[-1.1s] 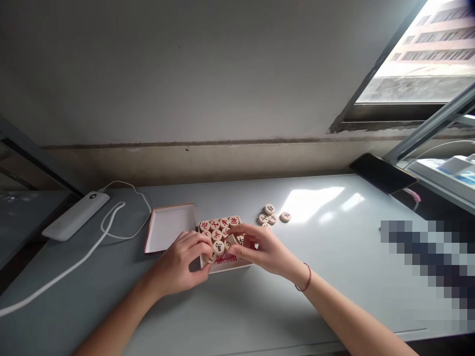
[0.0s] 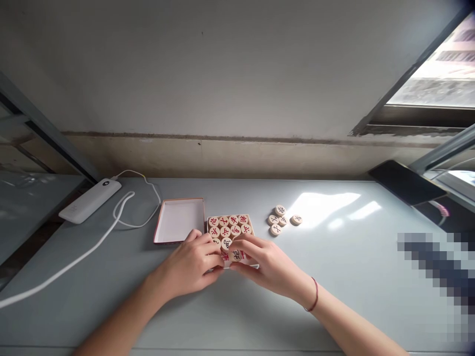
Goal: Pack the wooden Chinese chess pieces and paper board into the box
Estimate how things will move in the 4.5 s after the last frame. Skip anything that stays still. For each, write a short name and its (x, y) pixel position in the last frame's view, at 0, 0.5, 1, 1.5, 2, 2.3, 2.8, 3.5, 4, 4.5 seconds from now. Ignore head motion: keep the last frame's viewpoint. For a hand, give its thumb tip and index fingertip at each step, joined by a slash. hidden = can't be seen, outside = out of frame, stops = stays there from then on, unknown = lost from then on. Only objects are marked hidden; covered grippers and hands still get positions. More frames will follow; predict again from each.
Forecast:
round wooden chess piece: (236, 254) (216, 260) stops
round wooden chess piece: (275, 229) (275, 229) (275, 229) (276, 229) (273, 230) (269, 228) (229, 251) hidden hidden (230, 258)
round wooden chess piece: (272, 220) (272, 220) (272, 220) (273, 219) (264, 225) (261, 223) (242, 242) (245, 244) (239, 250) hidden
left hand: (222, 266)/(221, 269) (205, 245)/(214, 246) (222, 262)/(227, 242) (222, 267)/(235, 238) (224, 265)/(235, 238) (230, 267)/(237, 235) (223, 249)/(229, 249) (226, 260)/(234, 263) (227, 263)/(232, 266) (218, 264)/(220, 262)
right hand: (234, 264)/(230, 255) (217, 270)/(222, 265) (224, 262)/(222, 263) (279, 236)/(267, 218) (267, 231)/(259, 221) (260, 226)/(255, 223) (237, 250)/(232, 243) (244, 243)/(242, 247) (247, 253)/(238, 250) (232, 268)/(233, 265)

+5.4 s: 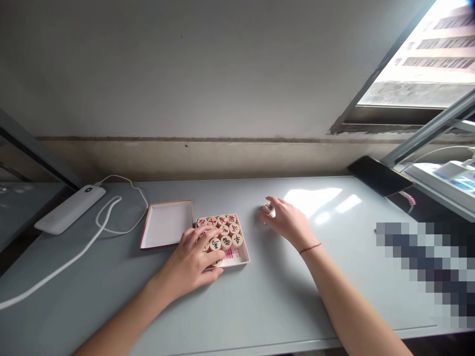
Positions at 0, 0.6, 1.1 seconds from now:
round wooden chess piece: (269, 208) (243, 231) (241, 249)
left hand: (219, 265)/(222, 259) (221, 237)/(232, 223) (212, 249)/(223, 249)
right hand: (266, 211)/(266, 203) (241, 239)/(236, 228) (238, 258)/(232, 252)

